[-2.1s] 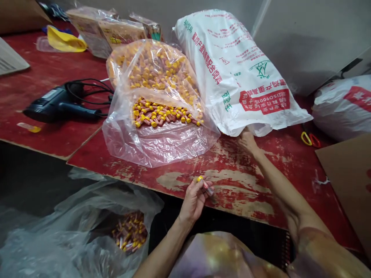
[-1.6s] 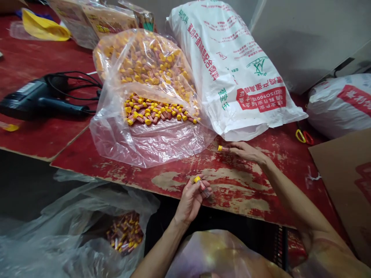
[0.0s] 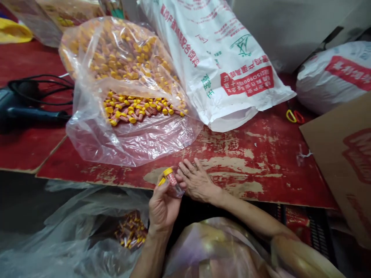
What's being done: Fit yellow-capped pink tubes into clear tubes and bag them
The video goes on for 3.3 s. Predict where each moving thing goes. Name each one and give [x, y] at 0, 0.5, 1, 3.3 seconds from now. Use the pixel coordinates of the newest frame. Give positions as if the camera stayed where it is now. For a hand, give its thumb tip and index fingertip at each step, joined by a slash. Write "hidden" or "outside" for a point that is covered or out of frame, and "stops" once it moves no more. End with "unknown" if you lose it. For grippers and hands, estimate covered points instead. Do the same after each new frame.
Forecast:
yellow-capped pink tube in clear tube: [164, 184] [179, 178] [186, 179] hidden
yellow-capped pink tube in clear tube: [172, 178] [186, 176] [191, 174] hidden
left hand: [172, 178]/[173, 171] [186, 177]/[186, 171] [182, 172]/[191, 167] [152, 155]/[153, 148]
right hand: [183, 184]/[179, 169] [250, 158]/[256, 149] [265, 157]/[269, 149] [168, 132]/[165, 122]

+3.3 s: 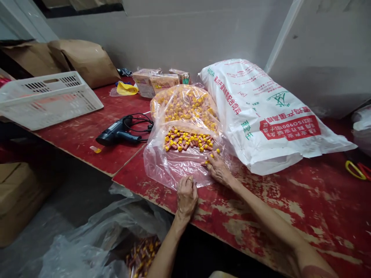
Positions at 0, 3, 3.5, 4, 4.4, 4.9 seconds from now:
yellow-capped pink tube: hidden [231, 189] [267, 212] [262, 218] [268, 204] [275, 187]
left hand: [193, 183]/[195, 177] [215, 187]/[211, 183] [246, 210]/[239, 203] [248, 218]/[254, 214] [228, 195]/[231, 192] [228, 176]/[228, 179]
right hand: [209, 164]/[206, 154] [259, 166]/[258, 160] [260, 213]/[252, 209] [250, 213]/[254, 219] [251, 203]/[254, 209] [278, 165]/[275, 164]

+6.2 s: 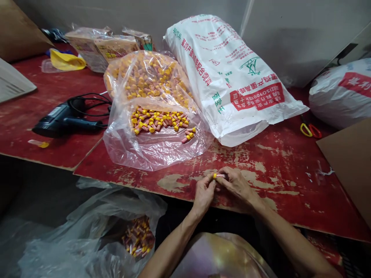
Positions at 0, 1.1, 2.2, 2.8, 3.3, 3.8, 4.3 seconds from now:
yellow-capped pink tube: [219, 176] [223, 152] [223, 152] [223, 152] hidden hidden hidden
yellow-capped pink tube: hidden [198, 162] [220, 176] [213, 162] [214, 146] stops
yellow-capped pink tube: hidden hidden hidden [194, 129] [186, 143] [217, 169] hidden
clear plastic tube: [223, 176] [228, 154] [228, 154] hidden hidden hidden hidden
left hand: [219, 180]/[223, 175] [199, 160]/[195, 157] [219, 177]/[224, 176] [194, 132]/[192, 132] [185, 143]/[188, 143] [217, 168]/[213, 168] [206, 175]/[214, 172]

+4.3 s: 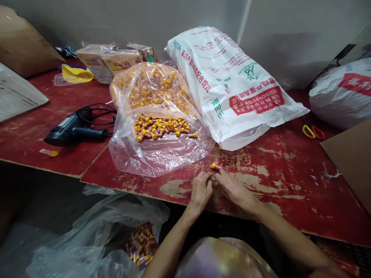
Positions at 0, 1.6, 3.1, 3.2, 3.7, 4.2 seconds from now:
yellow-capped pink tube: hidden [221, 176] hidden [219, 169] [218, 165] [218, 165]
yellow-capped pink tube: hidden hidden hidden hidden [178, 144] [204, 171]
left hand: [208, 179]/[216, 176] [222, 178]/[218, 174] [184, 147]/[185, 144] [179, 138]/[179, 135] [182, 143]/[179, 140] [204, 172]/[200, 167]
right hand: [221, 183]/[216, 180] [253, 125]/[252, 127] unknown

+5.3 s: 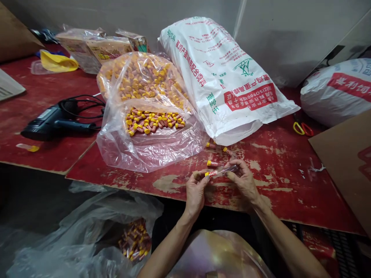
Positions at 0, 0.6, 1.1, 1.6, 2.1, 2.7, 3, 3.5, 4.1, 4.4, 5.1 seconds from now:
yellow-capped pink tube: [210, 174] [216, 179] [214, 173] [212, 166] [212, 166] [212, 166] [212, 166] [212, 166] [212, 166] [212, 156] [214, 156]
yellow-capped pink tube: hidden hidden hidden hidden [203, 163] [212, 171] [215, 176] [212, 176] [209, 170] [207, 167] [207, 167]
clear plastic tube: [226, 170] [219, 180] [219, 173] [218, 166] [218, 166] hidden hidden hidden hidden hidden hidden
clear plastic tube: hidden hidden hidden hidden hidden [232, 163] [222, 176] [217, 178] [213, 171] [212, 167] [212, 167]
left hand: [209, 175]/[207, 173] [214, 183]/[216, 175] [184, 153]/[187, 150] [178, 128]/[181, 127] [204, 167]/[201, 162] [211, 175]/[207, 171] [214, 179]/[212, 173] [212, 183]/[214, 177] [170, 133]/[172, 131] [172, 125]/[171, 125] [177, 129]/[180, 129]
right hand: [228, 172]/[231, 164] [217, 180]/[213, 176] [216, 178]/[212, 179] [228, 147]/[225, 143] unknown

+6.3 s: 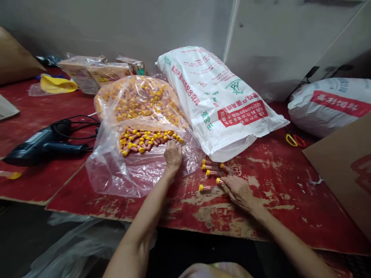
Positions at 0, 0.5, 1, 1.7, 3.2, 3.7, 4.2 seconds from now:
yellow-capped pink tube: hidden hidden [179, 150] [220, 197] [219, 192] stops
yellow-capped pink tube: hidden hidden hidden hidden [173, 156] [209, 188] [219, 202]
clear plastic tube: hidden hidden hidden hidden hidden [238, 163] [226, 203]
left hand: [180, 146]/[179, 143] [184, 138]/[180, 138] [180, 152]/[179, 149] [217, 200]/[216, 191] [173, 155]/[170, 156] [208, 191]/[204, 186] [218, 205]/[217, 199]

